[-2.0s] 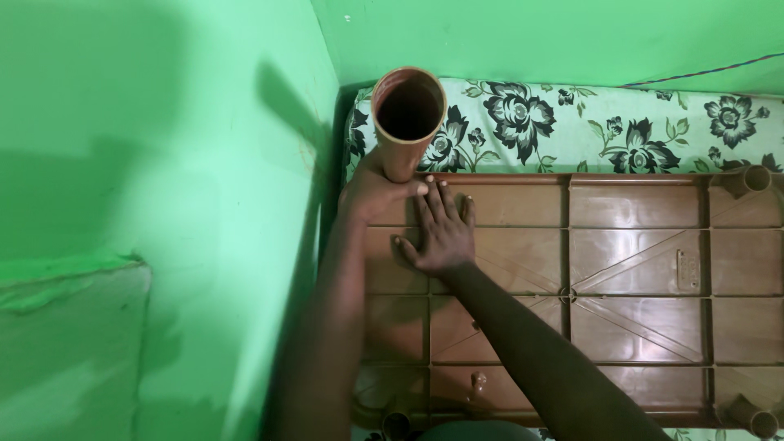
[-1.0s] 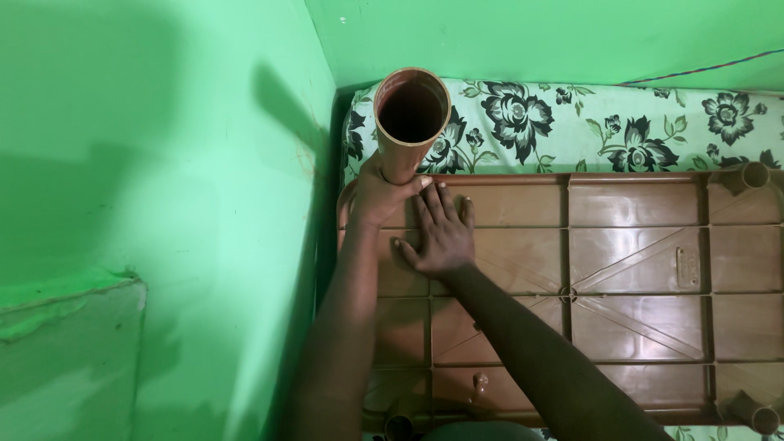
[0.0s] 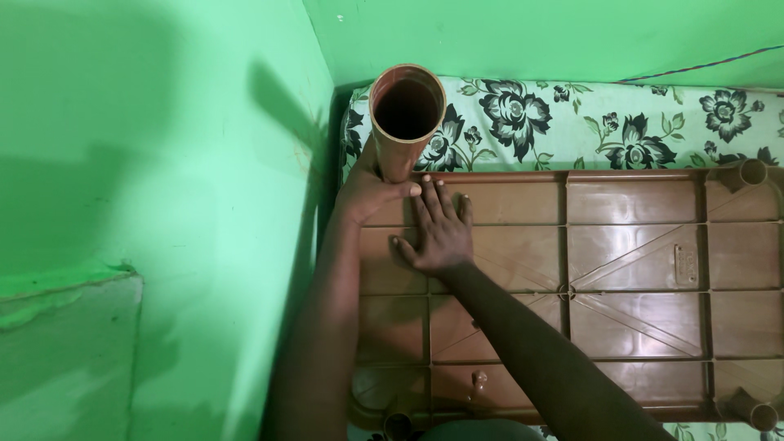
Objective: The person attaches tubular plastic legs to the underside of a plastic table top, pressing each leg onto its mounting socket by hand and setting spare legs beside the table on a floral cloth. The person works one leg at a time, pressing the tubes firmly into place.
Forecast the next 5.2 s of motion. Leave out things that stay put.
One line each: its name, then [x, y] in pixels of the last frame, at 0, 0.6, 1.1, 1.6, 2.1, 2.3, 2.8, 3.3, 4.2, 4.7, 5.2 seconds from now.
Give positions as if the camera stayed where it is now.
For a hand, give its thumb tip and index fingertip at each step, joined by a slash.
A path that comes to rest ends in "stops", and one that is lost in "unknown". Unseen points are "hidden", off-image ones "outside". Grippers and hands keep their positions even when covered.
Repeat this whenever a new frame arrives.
left hand: [416, 190]/[399, 132] [420, 182]/[417, 161] [427, 170]/[406, 153] [415, 194]/[411, 154] [420, 185]/[415, 163] [422, 182]/[414, 159] [428, 171]/[407, 151] [421, 184]/[411, 154] [420, 183]/[416, 161] [427, 173]/[407, 151] [422, 180]/[407, 152]

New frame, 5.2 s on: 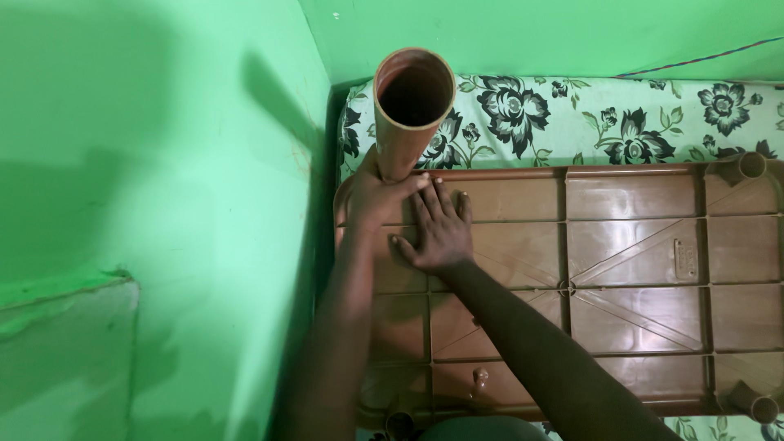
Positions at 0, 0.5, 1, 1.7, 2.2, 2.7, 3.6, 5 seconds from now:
brown tubular plastic table leg: [404, 136] [405, 134] [407, 125] [399, 129] [401, 130] [391, 123] [375, 109] [366, 92]
left hand: [421, 178]/[405, 150] [414, 186]/[411, 161] [421, 175]/[409, 152] [416, 182]/[398, 141] [418, 182]/[410, 164] [421, 172]/[405, 160] [408, 181]/[388, 146] [416, 177]/[397, 159]

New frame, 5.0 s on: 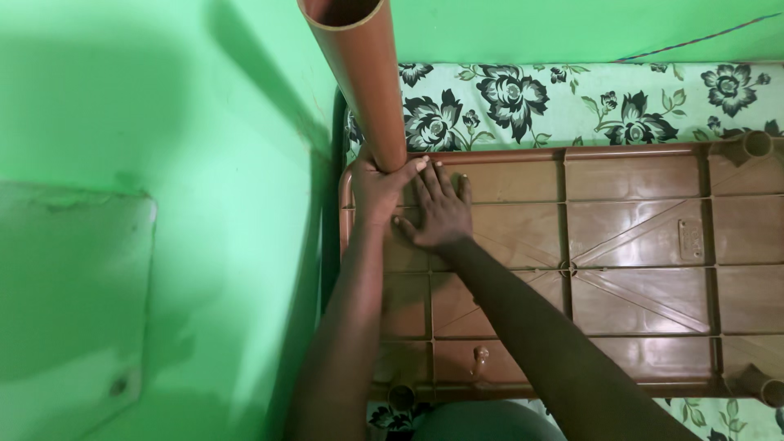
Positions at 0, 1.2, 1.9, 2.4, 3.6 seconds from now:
brown tubular plastic table leg: [370, 81] [468, 169] [516, 174] [598, 211] [666, 226]
left hand: [419, 162]/[401, 144] [498, 257]/[478, 241] [540, 283]/[518, 259] [630, 320]/[596, 286] [676, 329]/[652, 293]
right hand: [400, 221]/[422, 167] [470, 268]/[476, 249] [522, 298]/[527, 269] [608, 335]/[606, 318] [653, 342]/[654, 331]

